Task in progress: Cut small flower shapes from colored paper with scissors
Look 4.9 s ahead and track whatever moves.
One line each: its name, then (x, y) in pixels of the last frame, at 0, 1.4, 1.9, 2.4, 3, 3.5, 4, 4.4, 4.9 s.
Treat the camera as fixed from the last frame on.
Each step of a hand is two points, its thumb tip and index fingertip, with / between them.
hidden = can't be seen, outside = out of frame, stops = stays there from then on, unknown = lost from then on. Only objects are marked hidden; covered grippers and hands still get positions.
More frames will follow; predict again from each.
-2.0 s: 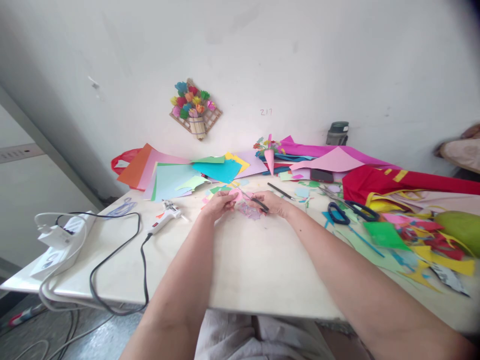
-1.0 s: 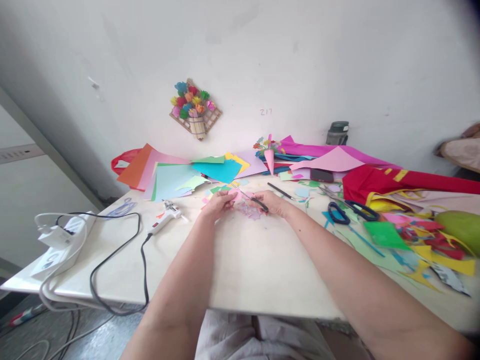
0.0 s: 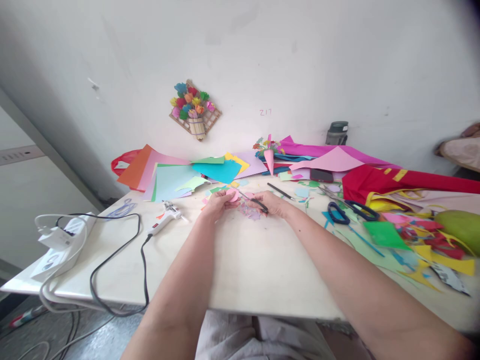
black-handled scissors: (253, 201) (253, 201) (254, 202) (262, 187) (266, 184) stops
small pink paper piece: (233, 195) (232, 197) (229, 193) (236, 191) (237, 189) (249, 195) stops
right hand: (243, 207)/(251, 209) (243, 208)/(251, 210) (246, 201)/(251, 208) (251, 192)/(257, 189) (256, 190)/(261, 186) (258, 190)/(262, 187) stops

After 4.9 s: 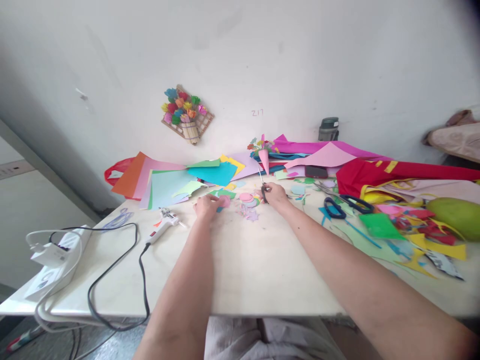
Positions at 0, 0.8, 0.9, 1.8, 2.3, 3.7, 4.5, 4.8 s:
black-handled scissors: (263, 185) (257, 194) (258, 194) (254, 200) stops
small pink paper piece: (224, 202) (228, 194) stops
left hand: (222, 199)/(218, 202) (231, 192)/(226, 193) (231, 192)/(226, 193) (234, 192)/(232, 194) (235, 193)/(233, 195) (232, 190)/(232, 193) stops
right hand: (255, 191)/(258, 190) (248, 199)/(253, 199) (249, 199)/(253, 198) (244, 201)/(252, 206) (243, 202)/(250, 205) stops

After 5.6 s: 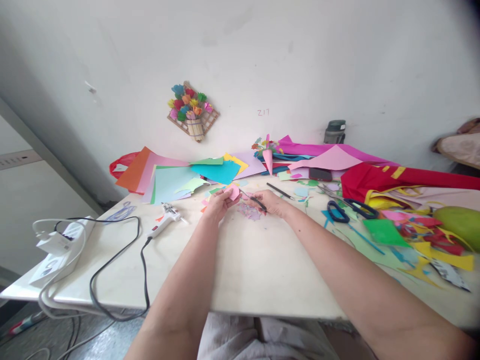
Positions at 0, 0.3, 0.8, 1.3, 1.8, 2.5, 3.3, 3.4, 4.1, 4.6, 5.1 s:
left hand: (234, 189)/(233, 190) (234, 190)/(234, 191) (234, 190)/(235, 191) (232, 191)/(233, 190) (231, 190)/(232, 190) (234, 191)/(235, 191) (234, 194)/(231, 191) (233, 193)/(231, 191) (240, 193)/(239, 197) (240, 194)/(238, 198) (241, 195)/(238, 201)

